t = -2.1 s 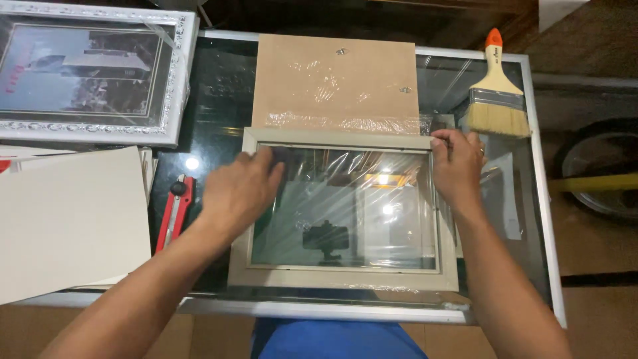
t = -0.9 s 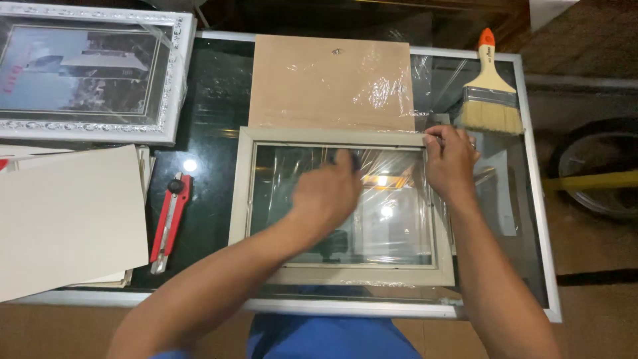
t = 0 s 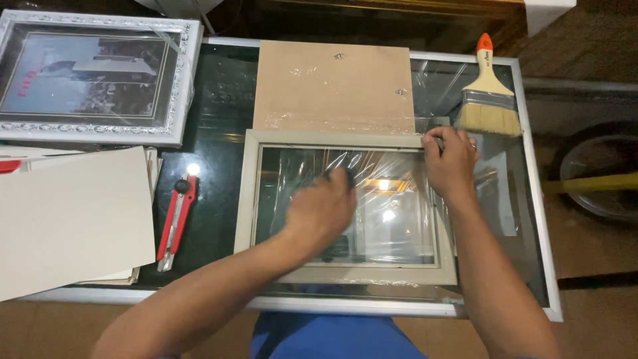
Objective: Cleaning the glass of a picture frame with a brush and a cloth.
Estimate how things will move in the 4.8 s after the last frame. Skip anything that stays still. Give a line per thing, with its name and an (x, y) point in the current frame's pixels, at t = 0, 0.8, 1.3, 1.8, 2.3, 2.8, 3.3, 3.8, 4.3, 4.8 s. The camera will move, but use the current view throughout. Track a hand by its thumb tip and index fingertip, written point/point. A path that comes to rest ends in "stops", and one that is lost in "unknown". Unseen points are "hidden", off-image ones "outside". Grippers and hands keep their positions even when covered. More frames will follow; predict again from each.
dark blue cloth: (344, 177) (286, 191) (402, 207) (359, 198) (331, 240) (399, 264) (332, 237) (409, 234) (291, 191) (428, 174)
left hand: (354, 192)/(334, 183) (297, 201)/(273, 199) (400, 219)/(381, 209) (362, 211)/(348, 206) (317, 252)/(334, 226) (399, 244)/(405, 249) (317, 226)/(336, 226) (401, 219)/(411, 220) (283, 209)/(278, 187) (420, 193)/(405, 178)

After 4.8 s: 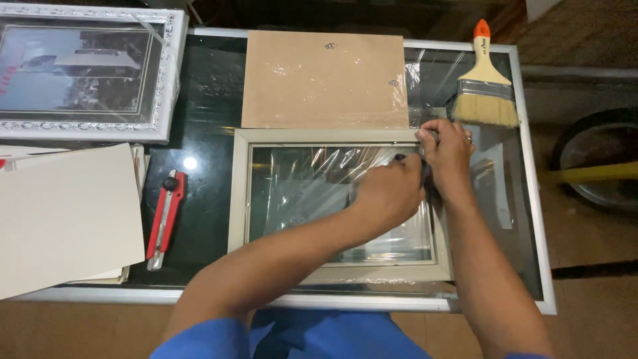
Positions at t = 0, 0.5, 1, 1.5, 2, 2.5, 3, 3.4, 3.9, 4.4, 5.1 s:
dark blue cloth: (421, 168) (269, 151) (345, 198) (426, 248) (285, 176) (393, 169) (331, 164) (381, 185) (367, 177) (286, 192) (367, 205)
left hand: (413, 187)/(397, 172) (273, 169)/(253, 158) (415, 165)/(408, 152) (404, 257)/(413, 230) (296, 188)/(277, 174) (387, 188)/(373, 167) (332, 186)/(316, 167) (374, 205)/(365, 186) (367, 201)/(353, 183) (290, 212)/(272, 201) (362, 227)/(346, 209)

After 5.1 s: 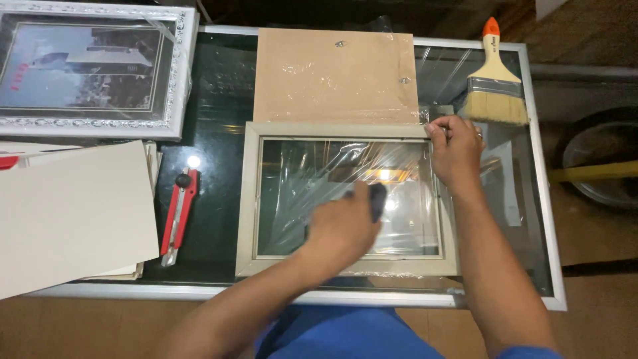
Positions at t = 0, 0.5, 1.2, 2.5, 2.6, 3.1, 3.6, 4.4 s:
dark blue cloth: (376, 199) (392, 188) (323, 186) (401, 204) (341, 193) (421, 185) (280, 154) (313, 157)
left hand: (371, 222)/(355, 204) (385, 213)/(373, 196) (325, 211)/(308, 194) (385, 222)/(377, 208) (335, 212)/(322, 198) (410, 205)/(399, 189) (289, 175)/(266, 162) (316, 175)/(297, 160)

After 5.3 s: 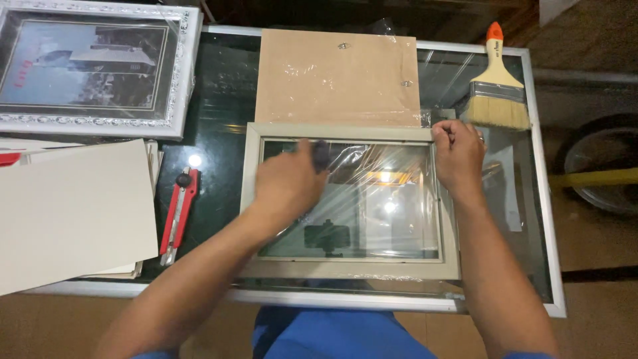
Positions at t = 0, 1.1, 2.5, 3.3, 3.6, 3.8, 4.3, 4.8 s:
dark blue cloth: (319, 156) (424, 250) (282, 178) (291, 161) (353, 155) (435, 164) (281, 152) (434, 156)
left hand: (322, 176)/(300, 158) (398, 254)/(416, 233) (276, 195)/(264, 185) (298, 179)/(274, 170) (355, 179)/(335, 164) (423, 184)/(408, 163) (289, 169)/(263, 163) (424, 175)/(409, 156)

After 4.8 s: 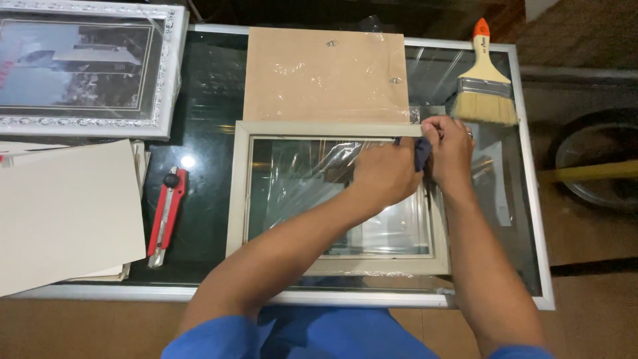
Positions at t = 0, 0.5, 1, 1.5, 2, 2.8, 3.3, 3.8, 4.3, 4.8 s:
dark blue cloth: (421, 153) (280, 159) (424, 165) (284, 243) (410, 240) (340, 221) (366, 170) (377, 153) (313, 154) (363, 145)
left hand: (412, 172)/(397, 153) (287, 178)/(261, 166) (413, 189)/(404, 167) (271, 232)/(292, 230) (403, 223)/(411, 228) (332, 202)/(344, 210) (344, 185)/(349, 163) (365, 167)/(360, 159) (298, 164)/(291, 159) (351, 160)/(348, 159)

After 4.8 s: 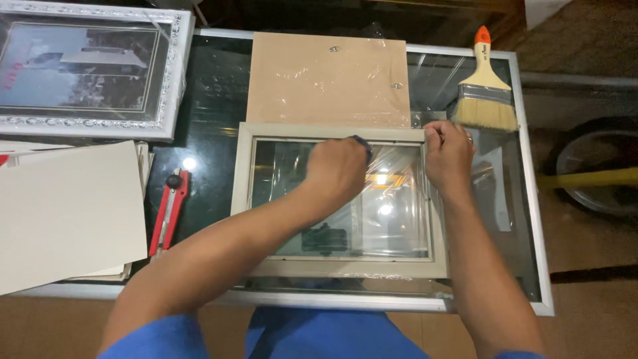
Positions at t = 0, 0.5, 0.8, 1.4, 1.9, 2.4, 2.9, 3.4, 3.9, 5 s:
dark blue cloth: (362, 149) (366, 187) (276, 198) (404, 242) (322, 237) (381, 249) (338, 230) (308, 166) (416, 159) (421, 155)
left hand: (350, 164)/(347, 163) (348, 199)/(353, 179) (259, 217)/(271, 190) (385, 228)/(398, 229) (310, 218)/(327, 228) (377, 228)/(385, 237) (331, 210)/(345, 218) (294, 186)/(297, 149) (398, 173)/(398, 160) (400, 164)/(401, 152)

